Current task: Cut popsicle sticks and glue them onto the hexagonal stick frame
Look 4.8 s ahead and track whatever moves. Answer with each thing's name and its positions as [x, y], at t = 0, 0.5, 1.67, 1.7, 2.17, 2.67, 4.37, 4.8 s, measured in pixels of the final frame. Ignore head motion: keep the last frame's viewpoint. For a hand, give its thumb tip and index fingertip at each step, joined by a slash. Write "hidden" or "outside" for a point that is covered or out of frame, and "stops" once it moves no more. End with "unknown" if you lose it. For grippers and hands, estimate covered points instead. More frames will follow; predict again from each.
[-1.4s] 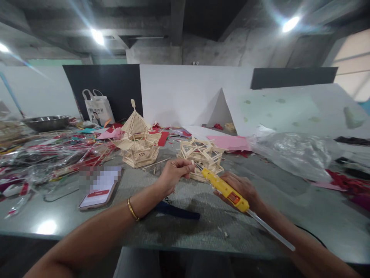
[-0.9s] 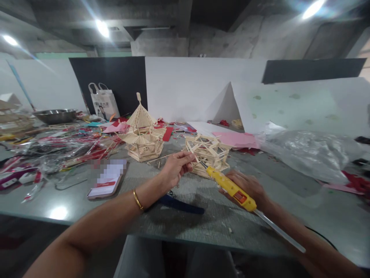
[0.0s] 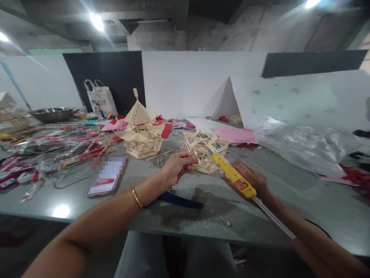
yellow hot glue gun: [234, 175] hidden [246, 170] [246, 169] [247, 171] [247, 170] [251, 173] [251, 173]
small wooden stick piece: [196, 155] [209, 126] [207, 141] [207, 141] [208, 142] [207, 142] hidden hidden
left hand: [200, 158]/[197, 160] [207, 128]/[208, 129] [201, 141]/[203, 144] [201, 141]/[203, 144] [200, 141]/[203, 144] [201, 141]/[203, 145] [226, 212]/[221, 219] [355, 226]/[339, 221]

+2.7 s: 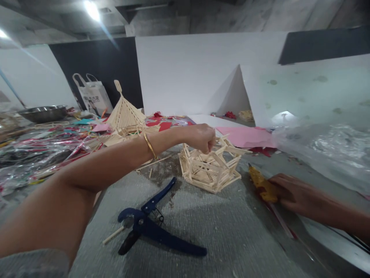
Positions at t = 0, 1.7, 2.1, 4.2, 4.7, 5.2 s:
yellow hot glue gun: [264, 185] [271, 192] stops
black power plug with cord: hidden hidden outside [296, 149] hidden hidden
left hand: [203, 151]/[207, 154] outside outside unknown

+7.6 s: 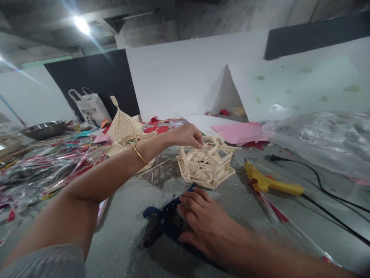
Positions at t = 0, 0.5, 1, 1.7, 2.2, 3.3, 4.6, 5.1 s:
short wooden stick: [202, 148] [202, 151] [202, 150] hidden hidden [147, 194] stops
left hand: [200, 148]/[200, 149] [199, 152]/[200, 152] [197, 151]/[201, 152] [170, 158]/[174, 160] [151, 176]/[149, 177] [151, 169]/[151, 171] [148, 179]/[150, 179] [173, 155]/[177, 151]
right hand: [178, 240]/[177, 209] [179, 237]/[178, 208] [180, 236]/[180, 210] [181, 229]/[179, 221] [180, 227]/[179, 224] [180, 225]/[177, 216] [185, 241]/[179, 216] unknown

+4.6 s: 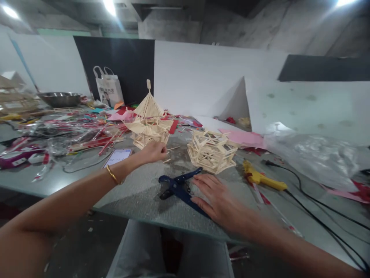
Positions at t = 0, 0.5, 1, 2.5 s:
hexagonal stick frame: [212, 151] [212, 151] [213, 152] [198, 145]
left hand: [163, 156]/[164, 157] [185, 143]/[188, 141] [188, 147]/[193, 147] [176, 135]/[176, 138]

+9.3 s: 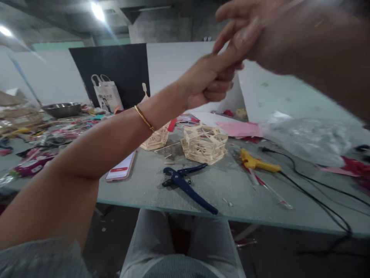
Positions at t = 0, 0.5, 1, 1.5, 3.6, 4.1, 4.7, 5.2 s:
left hand: [240, 44]/[240, 72] [212, 59]/[219, 62] [197, 82]/[198, 90] [199, 80]/[209, 98] outside/[171, 43] [172, 47]/[180, 68] [210, 89]/[202, 101] [216, 124]/[220, 128]
right hand: [228, 40]/[212, 47] [206, 138]/[204, 125] [206, 124]/[210, 128] [196, 103]/[201, 109] [133, 33]/outside [165, 85]/[156, 77] [197, 110]/[196, 115] [216, 127]/[218, 128]

